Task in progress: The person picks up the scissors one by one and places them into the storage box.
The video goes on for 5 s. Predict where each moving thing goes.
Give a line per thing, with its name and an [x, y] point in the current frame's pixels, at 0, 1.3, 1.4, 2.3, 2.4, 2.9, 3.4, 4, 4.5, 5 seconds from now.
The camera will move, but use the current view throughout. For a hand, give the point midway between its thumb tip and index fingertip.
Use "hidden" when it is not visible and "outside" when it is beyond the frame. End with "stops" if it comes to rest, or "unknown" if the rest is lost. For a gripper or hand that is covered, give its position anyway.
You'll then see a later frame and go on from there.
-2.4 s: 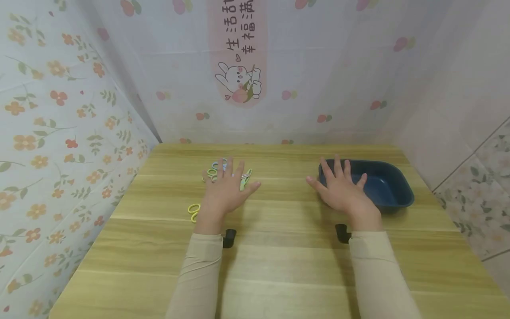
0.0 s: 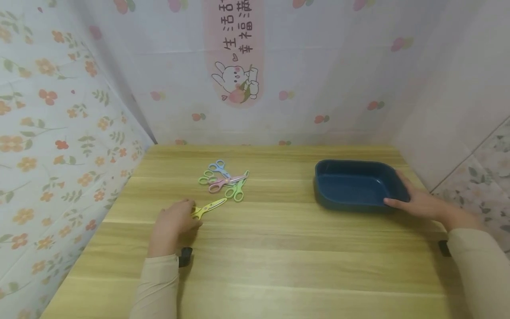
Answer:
dark blue storage box: [361, 185] [345, 185] stops
yellow scissors: [205, 209] [204, 209] [204, 209] [203, 211] [203, 211] [205, 202] [215, 183] [255, 167] [296, 141] [327, 163]
left hand: [200, 217] [198, 223] [199, 222] [192, 225] [192, 226] [196, 205] [205, 187] [246, 169] [290, 147] [325, 171]
right hand: [397, 185] [379, 186] [379, 186] unknown

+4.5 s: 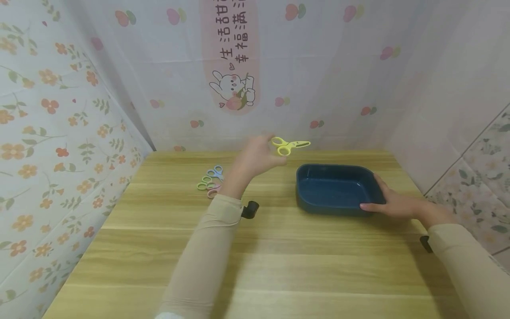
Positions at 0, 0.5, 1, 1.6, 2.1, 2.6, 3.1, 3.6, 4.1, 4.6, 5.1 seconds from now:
yellow scissors: [291, 145] [320, 166] [321, 179] [319, 187] [319, 189] [318, 194] stops
left hand: [285, 151] [320, 174] [323, 187] [322, 196] [320, 200] [319, 193] [300, 172] [259, 157] [227, 164] [216, 179] [215, 189]

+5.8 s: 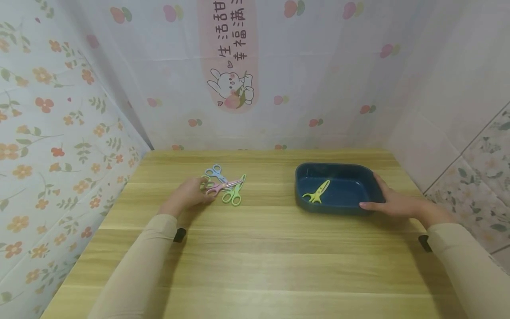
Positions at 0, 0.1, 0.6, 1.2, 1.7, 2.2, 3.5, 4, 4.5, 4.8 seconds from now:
pink scissors: [221, 186] [221, 185] [220, 181] [221, 170] [241, 159] [270, 149] [320, 178] [321, 186] [320, 187] [328, 187]
left hand: [214, 190] [214, 190] [213, 181] [216, 170] [237, 160] [267, 151] [318, 180] [315, 187] [307, 187] [306, 181]

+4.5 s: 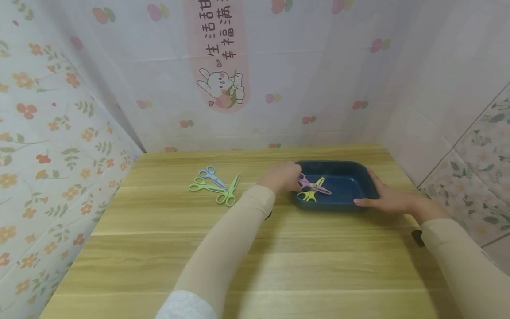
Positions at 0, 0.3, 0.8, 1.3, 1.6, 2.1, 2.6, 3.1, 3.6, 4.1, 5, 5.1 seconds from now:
green scissors: [229, 191] [229, 191] [229, 191] [229, 191] [229, 191] [229, 191] [232, 188] [230, 189] [227, 188] [229, 182] [242, 169] [243, 168]
left hand: [301, 186] [299, 179] [279, 158] [246, 157] [235, 175] [233, 199] [234, 206] [229, 206] [228, 200] [229, 193] [239, 182] [240, 180]

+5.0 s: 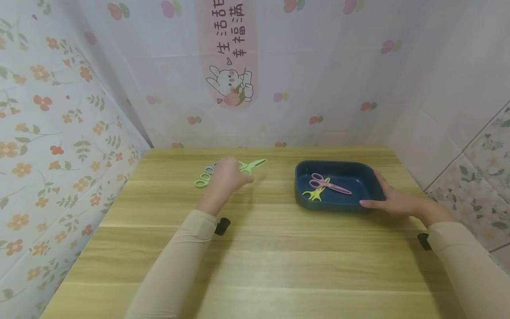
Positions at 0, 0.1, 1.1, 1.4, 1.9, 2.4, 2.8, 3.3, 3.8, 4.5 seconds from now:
green scissors: [249, 167] [251, 166] [302, 163] [320, 167] [332, 182] [336, 189] [339, 190] [338, 197] stops
left hand: [247, 179] [248, 178] [303, 173] [321, 178] [337, 191] [338, 196] [339, 196] [324, 182] [299, 159] [226, 126]

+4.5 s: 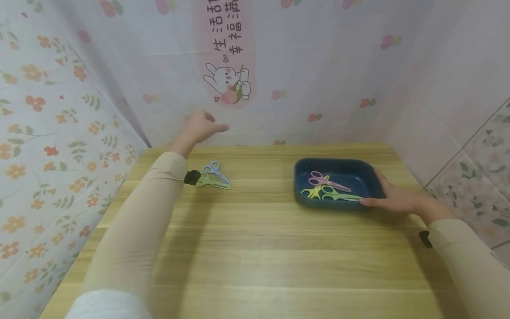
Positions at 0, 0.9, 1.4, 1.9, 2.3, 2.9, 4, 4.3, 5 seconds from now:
light green scissors: [210, 182] [209, 182] [208, 188] [208, 189] [206, 185] [203, 173] [233, 149] [254, 143] [302, 146]
left hand: [223, 125] [201, 179] [203, 185] [201, 188] [197, 183] [193, 172] [223, 146] [245, 141] [295, 141]

